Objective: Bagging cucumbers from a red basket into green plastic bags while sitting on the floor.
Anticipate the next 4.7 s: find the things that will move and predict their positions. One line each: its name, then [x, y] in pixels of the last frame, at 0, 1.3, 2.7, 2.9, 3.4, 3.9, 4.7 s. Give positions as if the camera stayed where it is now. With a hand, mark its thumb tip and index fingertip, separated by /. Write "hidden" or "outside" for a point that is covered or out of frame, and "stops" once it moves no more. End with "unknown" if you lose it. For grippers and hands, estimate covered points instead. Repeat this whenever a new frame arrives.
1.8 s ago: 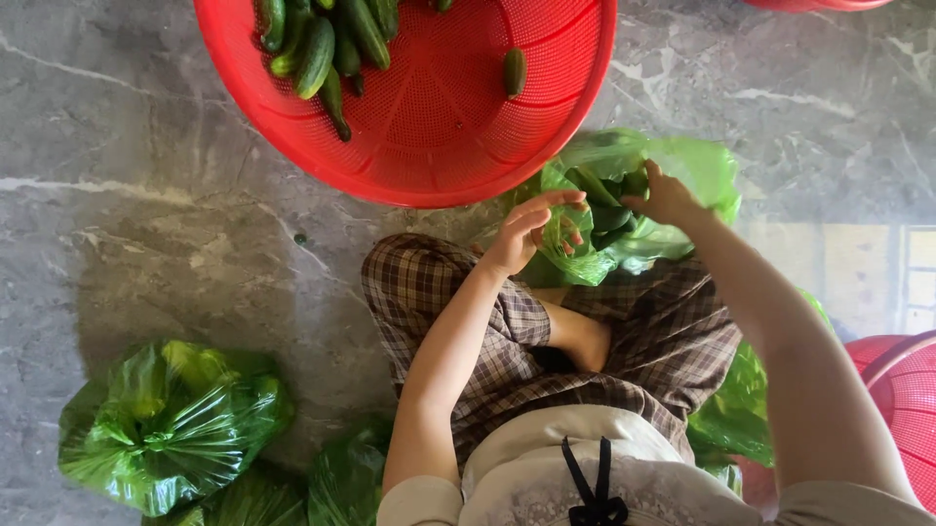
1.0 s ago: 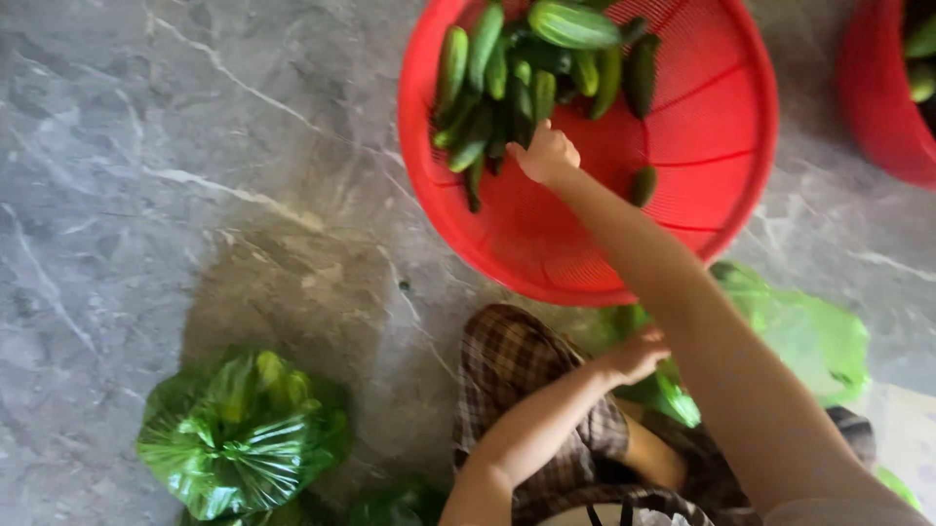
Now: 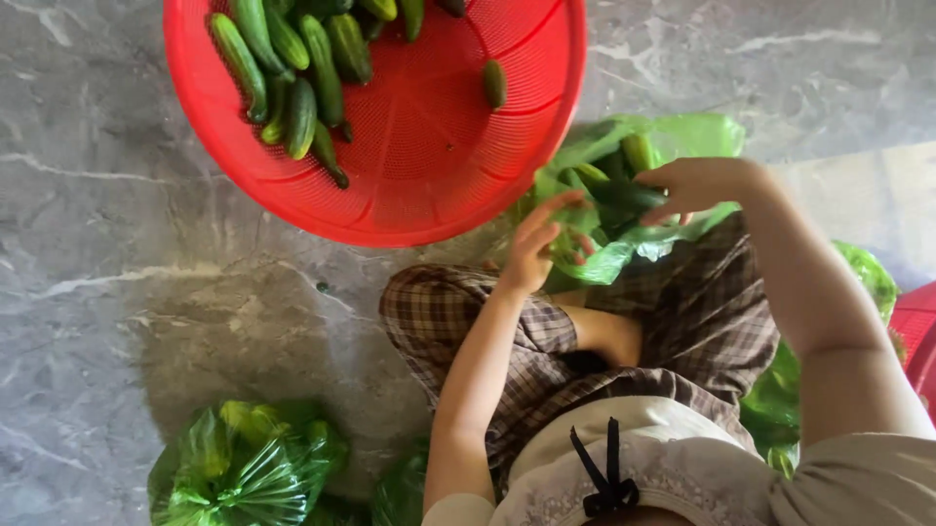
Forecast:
open green plastic bag: [629, 190] [627, 194] [606, 189] [615, 187] [579, 193] [598, 196] [647, 203]
plump dark cucumber: [452, 6] [452, 6] [613, 179] [561, 202] hidden hidden hidden
left hand: [562, 224]/[582, 192] [581, 231]/[597, 213] [496, 227]/[519, 204] [507, 250]/[522, 205] [510, 249]/[529, 198] [524, 262]/[554, 204] [588, 242]/[577, 211]
right hand: [650, 225]/[642, 187] [432, 69]/[454, 40] [625, 228]/[599, 164] [580, 241]/[568, 186] [502, 207]/[508, 190] [522, 225]/[537, 216] [642, 209]/[640, 180]

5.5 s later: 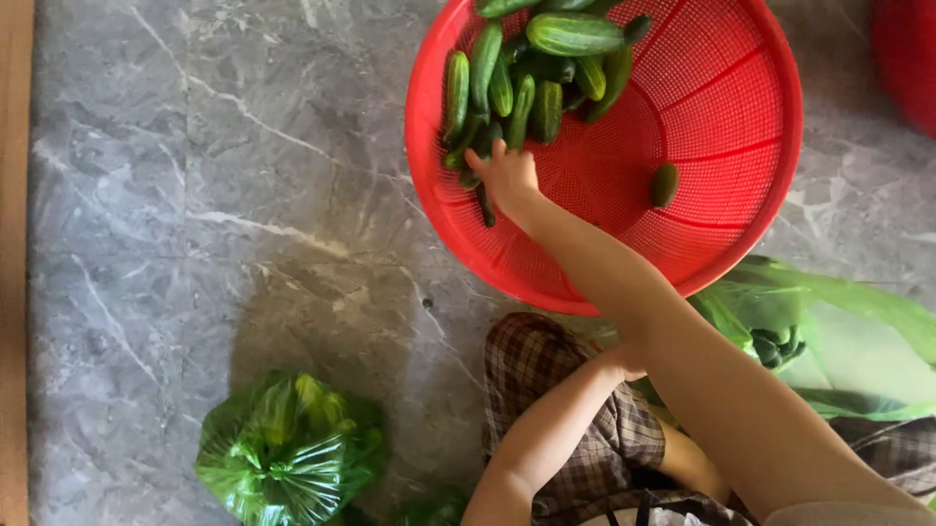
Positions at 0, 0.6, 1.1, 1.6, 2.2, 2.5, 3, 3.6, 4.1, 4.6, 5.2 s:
open green plastic bag: [782, 339] [802, 359] [816, 329] [800, 346] [775, 339] [779, 354] [748, 327] [790, 325] [774, 344] [809, 342] [750, 331]
cucumber with a pale tip: [481, 153] [864, 229] [772, 349] hidden hidden hidden hidden hidden hidden hidden hidden
large striped cucumber: [575, 34] [575, 34] [575, 34] [575, 34] [575, 34] [575, 34] [584, 6] [692, 111] [826, 240] [817, 342] hidden
left hand: [726, 359]/[730, 351] [718, 361]/[743, 354] [684, 348]/[706, 311] [673, 345]/[699, 311] [670, 337]/[714, 321] [680, 352]/[731, 348] [675, 348]/[703, 338] [675, 330]/[710, 322] [666, 320]/[699, 313] [676, 330]/[698, 288] [694, 358]/[703, 290]
right hand: [496, 174]/[466, 150] [843, 222]/[783, 181] [740, 357]/[717, 308] [682, 338]/[677, 336] [726, 210]/[699, 217] [584, 82]/[590, 30] [578, 35]/outside [590, 126]/[621, 70] [801, 234]/[735, 211] [742, 335]/[737, 337] [676, 300]/[701, 264]

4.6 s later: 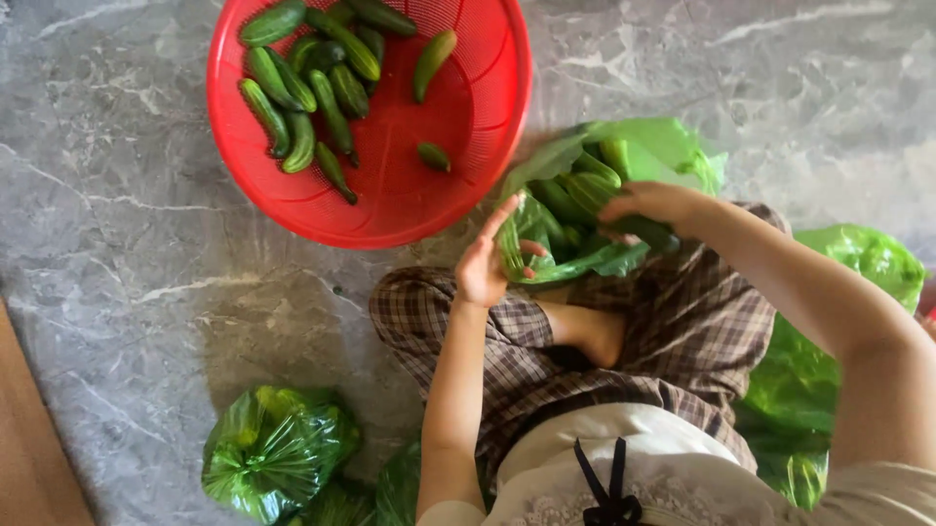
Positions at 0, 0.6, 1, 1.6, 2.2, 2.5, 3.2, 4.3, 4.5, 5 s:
open green plastic bag: [607, 200] [594, 211] [616, 187] [619, 197] [568, 179] [561, 177] [610, 182] [585, 216] [577, 216] [562, 216]
curved yellowish cucumber: [431, 63] [431, 63] [431, 63] [431, 63] [456, 79] [459, 69] [613, 162] hidden hidden hidden
left hand: [479, 237]/[513, 195] [478, 253]/[502, 195] [478, 249]/[482, 178] [464, 247]/[521, 201] [506, 240]/[566, 198] [508, 239]/[568, 191] [468, 235]/[528, 184] [497, 235]/[537, 195] [493, 233]/[546, 192] [506, 245]/[558, 201]
right hand: [599, 218]/[605, 221] [550, 212]/[570, 171] [649, 148]/[670, 92] [640, 180]/[666, 137] [500, 75]/[476, 46] [505, 88]/[503, 44] [607, 175]/[630, 154] [523, 160]/[519, 151] [524, 156]/[519, 149] [469, 123]/[485, 105]

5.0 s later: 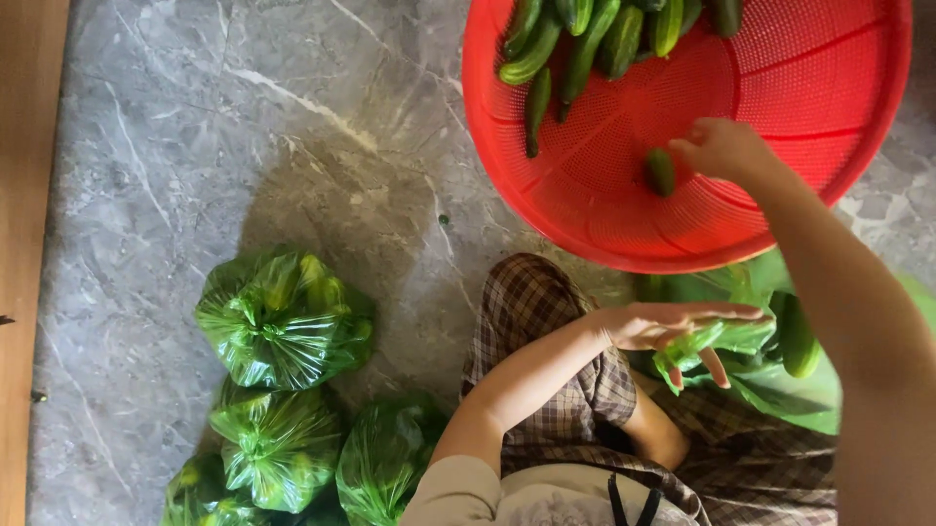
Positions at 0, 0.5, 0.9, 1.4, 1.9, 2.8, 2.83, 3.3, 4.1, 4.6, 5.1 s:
open green plastic bag: [768, 336] [789, 326] [808, 332] [810, 342] [771, 328] [798, 339] [795, 340] [766, 310] [778, 319] [784, 313] [709, 296]
small stubby cucumber: [660, 171] [684, 174] [816, 327] hidden hidden hidden hidden hidden hidden hidden hidden
long slender cucumber: [585, 54] [585, 54] [585, 54] [585, 54] [585, 54] [585, 54] [585, 54] [585, 54] [796, 138] [707, 293] [655, 247]
left hand: [686, 320]/[757, 311] [680, 313]/[758, 305] [660, 298]/[734, 282] [655, 282]/[727, 263] [663, 284]/[734, 265] [642, 288]/[715, 287] [643, 290]/[716, 288] [644, 309]/[702, 302] [663, 309]/[727, 299] [619, 279]/[679, 258] [642, 288]/[681, 236]
right hand: [673, 147]/[693, 139] [676, 160]/[680, 156] [803, 350]/[760, 291] [712, 351]/[729, 319] [734, 331]/[743, 335] [784, 324]/[777, 331] [781, 301]/[776, 319] [552, 91]/[575, 123] [821, 195]/[727, 162] [707, 331]/[720, 301] [594, 301]/[625, 268]

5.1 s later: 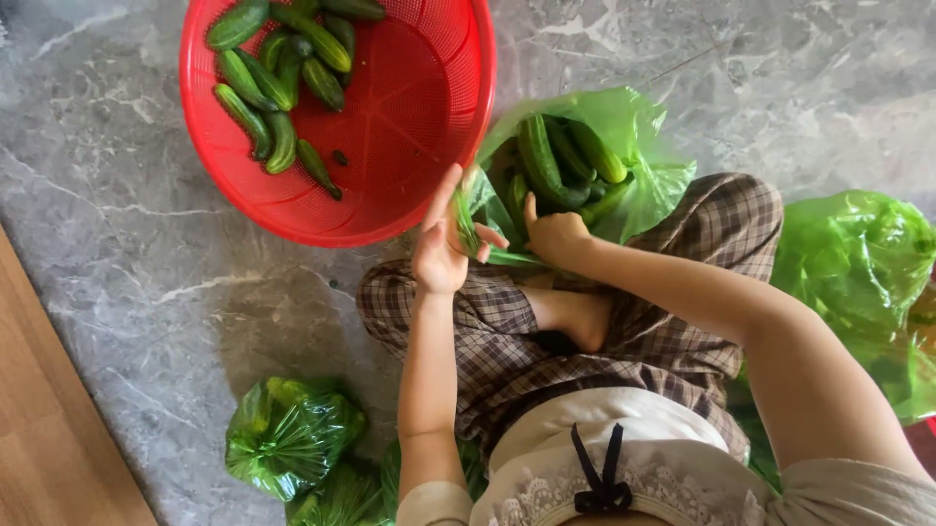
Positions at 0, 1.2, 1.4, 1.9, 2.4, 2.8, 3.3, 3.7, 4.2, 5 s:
open green plastic bag: [578, 175] [551, 228] [560, 245] [558, 240] [567, 172] [586, 168] [584, 179] [553, 175] [588, 153] [558, 162]
thin tapered cucumber: [317, 168] [317, 168] [317, 168] [369, 156] [498, 136] [608, 129] hidden hidden hidden hidden
long dark cucumber: [352, 7] [352, 7] [352, 7] [352, 7] [352, 7] [352, 7] [352, 7] [352, 7] [352, 7] [414, 43]
left hand: [436, 229]/[454, 165] [490, 255]/[506, 201] [501, 235]/[557, 203] [505, 243]/[552, 213] [439, 234]/[509, 169] [432, 230]/[497, 161] [433, 228]/[493, 179] [447, 233]/[519, 172] [490, 244]/[559, 195] [455, 215]/[502, 174]
right hand: [530, 240]/[536, 196] [506, 154]/[509, 128] [425, 160]/[406, 137] [434, 160]/[431, 153] [594, 97]/[582, 71] [613, 159]/[642, 151] [606, 93]/[606, 28] [475, 33]/[489, 4] [430, 31]/[421, 7] [462, 67]/[459, 60]

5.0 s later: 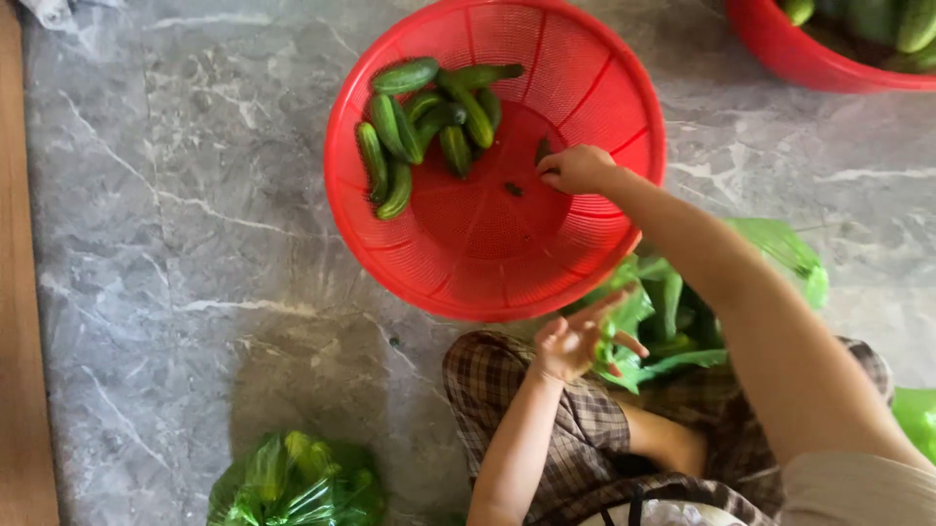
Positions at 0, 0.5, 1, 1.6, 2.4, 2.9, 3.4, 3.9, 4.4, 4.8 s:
open green plastic bag: [695, 300] [686, 300] [674, 299] [716, 321] [689, 326] [665, 339] [648, 348] [697, 334] [692, 322] [657, 306]
long dark cucumber: [546, 153] [842, 312] hidden hidden hidden hidden hidden hidden hidden hidden
short striped cucumber: [455, 149] [455, 149] [455, 149] [455, 149] [455, 149] [455, 149] [473, 171] [753, 282] [619, 286] [625, 290]
left hand: [567, 320]/[624, 294] [548, 318]/[598, 288] [556, 328]/[600, 275] [574, 349]/[591, 272] [608, 370]/[607, 371] [598, 381]/[618, 382] [599, 379]/[619, 380] [599, 350]/[619, 315] [601, 345]/[591, 293] [597, 338]/[594, 296]
right hand: [550, 178]/[545, 171] [797, 289]/[758, 270] [676, 280]/[693, 256] [791, 304]/[806, 266] [726, 340]/[723, 299] [485, 182]/[499, 188] [495, 158]/[503, 184] [770, 313]/[714, 264] [598, 290]/[586, 259] [672, 259]/[650, 251]

